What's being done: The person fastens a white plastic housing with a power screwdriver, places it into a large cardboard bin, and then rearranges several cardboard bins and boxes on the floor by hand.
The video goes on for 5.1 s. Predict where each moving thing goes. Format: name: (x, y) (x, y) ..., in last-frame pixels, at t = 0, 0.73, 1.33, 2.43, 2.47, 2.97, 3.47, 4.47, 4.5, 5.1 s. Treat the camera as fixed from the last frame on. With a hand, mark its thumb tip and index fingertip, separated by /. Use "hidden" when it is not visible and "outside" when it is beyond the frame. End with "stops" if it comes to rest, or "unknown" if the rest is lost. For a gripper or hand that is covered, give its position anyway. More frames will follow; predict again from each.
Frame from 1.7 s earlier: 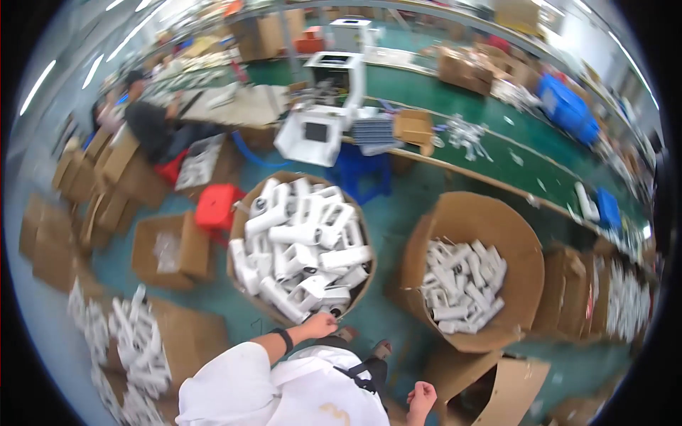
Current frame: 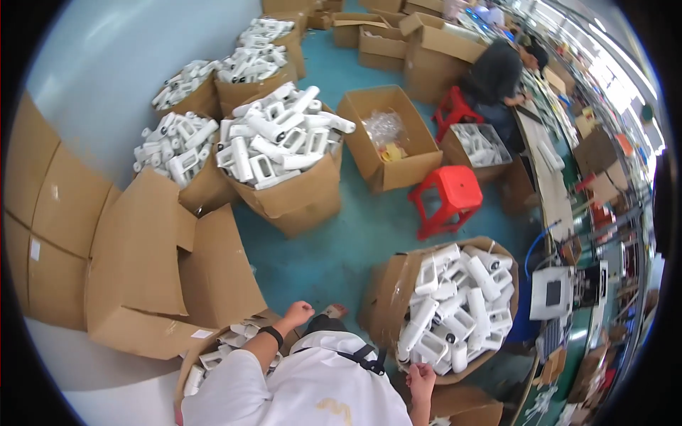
round cardboard bin full of white housings: (448, 309) (448, 309) (451, 306) (450, 312) (450, 312) (449, 307) (438, 308) (435, 297) stops
left hand: (314, 314)/(311, 312) (359, 251)/(357, 251) (413, 252)/(410, 242) (425, 243)/(419, 240) (425, 243)/(419, 241) (427, 240)/(422, 239) (458, 238)/(454, 234) (490, 280)/(491, 278) (491, 280)/(492, 278) (485, 257)/(486, 253)
right hand: (413, 366)/(413, 368) (381, 372)/(372, 374) (376, 354)/(373, 351) (392, 358)/(390, 358) (392, 358)/(390, 358) (384, 348)/(382, 348) (374, 290)/(367, 286) (438, 219)/(435, 213) (439, 220)/(435, 214) (409, 224)/(405, 222)

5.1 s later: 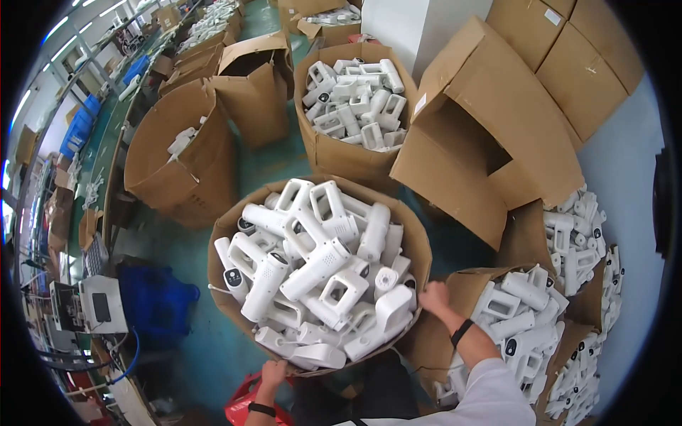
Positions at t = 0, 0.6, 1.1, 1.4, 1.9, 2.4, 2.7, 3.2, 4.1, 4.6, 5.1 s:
round cardboard bin full of white housings: (318, 274) (335, 266) (365, 254) stops
left hand: (284, 361)/(283, 370) (343, 357)/(349, 369) (317, 356)/(320, 367) (238, 373)/(245, 380) (232, 397)/(237, 402) (189, 340)/(193, 343) (165, 314)/(170, 319) (151, 247)/(154, 253) (191, 161)/(191, 167) (193, 153)/(192, 159) (202, 132)/(201, 137)
right hand: (425, 294)/(427, 294) (445, 245)/(447, 239) (467, 271)/(467, 279) (427, 313)/(424, 325) (307, 335)/(313, 337) (271, 301)/(276, 303) (224, 264)/(231, 266) (169, 217)/(176, 219) (271, 122)/(272, 126) (298, 125)/(298, 130) (293, 100)/(295, 106)

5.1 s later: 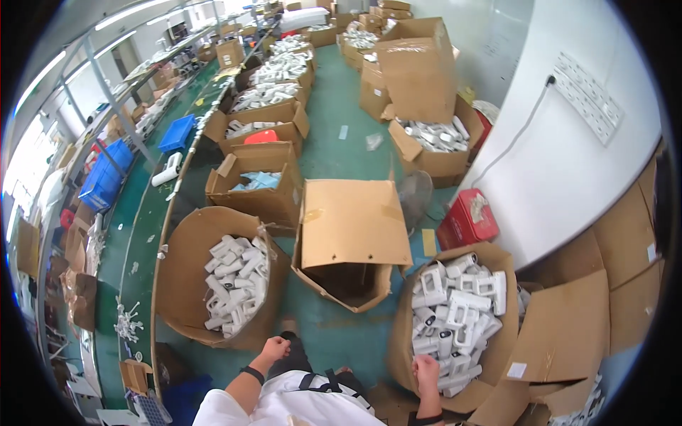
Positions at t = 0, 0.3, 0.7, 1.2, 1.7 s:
torn cardboard box with folded flap: (352, 242) (352, 242) (351, 223) (351, 190) (357, 165)
left hand: (289, 341)/(288, 345) (274, 325)/(275, 330) (288, 287)/(290, 292) (334, 251)/(315, 254) (365, 241)/(346, 227)
right hand: (416, 356)/(415, 358) (375, 302)/(389, 305) (372, 267)/(374, 262) (371, 156)/(370, 159) (392, 114)/(386, 113)

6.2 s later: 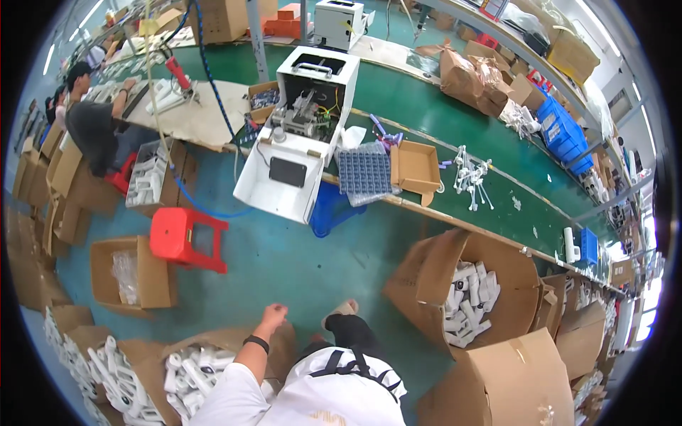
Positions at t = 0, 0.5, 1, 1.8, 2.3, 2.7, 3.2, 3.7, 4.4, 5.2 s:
round cardboard bin full of white housings: (218, 378) (218, 378) (218, 378) (218, 378) (218, 378) (218, 378) (218, 378) (218, 378) (210, 406) (223, 403)
large empty rectangular cardboard box: hidden hidden hidden (302, 318) (258, 285) (263, 286) (264, 301) (239, 325) outside outside
left hand: (285, 308)/(286, 308) (247, 259)/(248, 261) (202, 219)/(202, 223) (195, 193)/(195, 194) (192, 175)/(193, 174) (192, 178)/(192, 176) (191, 178)/(195, 177) (199, 205)/(204, 202) (241, 319)/(252, 319) (262, 340)/(262, 335)

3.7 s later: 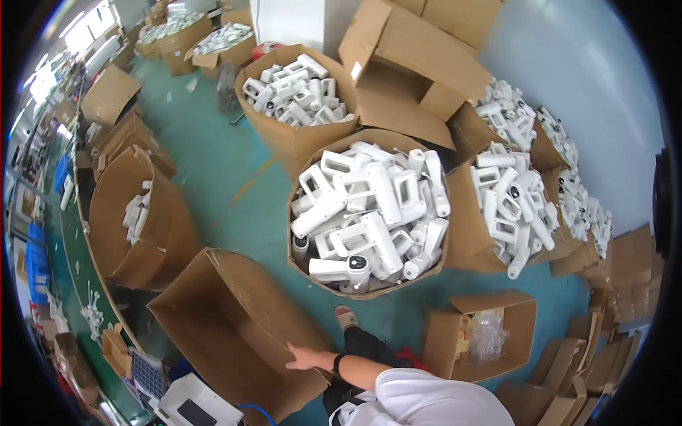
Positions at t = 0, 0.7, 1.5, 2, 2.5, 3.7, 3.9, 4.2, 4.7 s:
cardboard bin heaped with white housings: (505, 211) (505, 211) (505, 211) (505, 211) (525, 193) (518, 202) (517, 206) (522, 211) (520, 218)
left hand: (324, 425)/(322, 424) (306, 310)/(297, 306) (293, 282)/(297, 284) (323, 231)/(314, 231) (455, 242)/(444, 235) (451, 247)/(443, 252) (449, 247)/(441, 252) (461, 241)/(454, 244) (464, 230)/(455, 234)
right hand: (288, 364)/(289, 340) (437, 259)/(439, 261) (444, 247)/(445, 250) (524, 271)/(519, 280) (552, 222)/(551, 228) (540, 218)/(539, 222) (540, 221)/(540, 225) (542, 237)/(543, 241) (543, 264)/(543, 268)

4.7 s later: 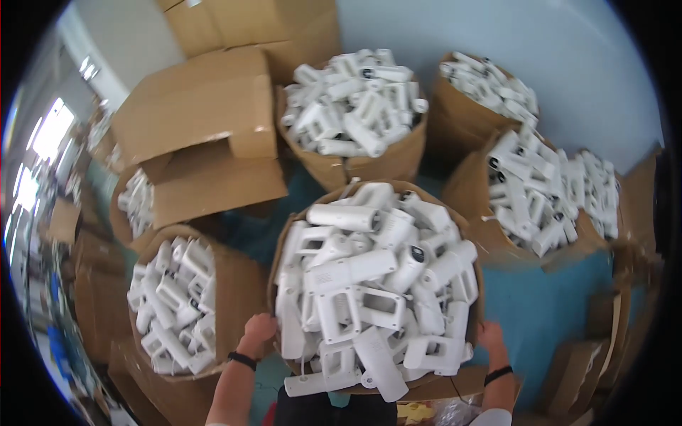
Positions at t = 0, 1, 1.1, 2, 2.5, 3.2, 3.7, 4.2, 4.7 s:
round cardboard bin full of white housings: (186, 304) (186, 304) (186, 304) (179, 302) (173, 306) (156, 313) (149, 345) stops
cardboard bin heaped with white housings: (375, 288) (359, 281) (359, 281) (359, 281) (359, 281) (359, 281) hidden hidden hidden
left hand: (273, 320)/(267, 323) (176, 379)/(184, 385) (177, 379)/(186, 385) (185, 383)/(189, 391) (175, 377)/(180, 382) (167, 357)/(172, 363) (186, 414)/(195, 416) outside outside
right hand: (477, 324)/(481, 328) (218, 280)/(234, 279) (215, 276)/(231, 275) (212, 235)/(219, 231) (224, 244)/(232, 240) (248, 244)/(254, 241) (165, 343)/(173, 338) (150, 391)/(157, 386) outside

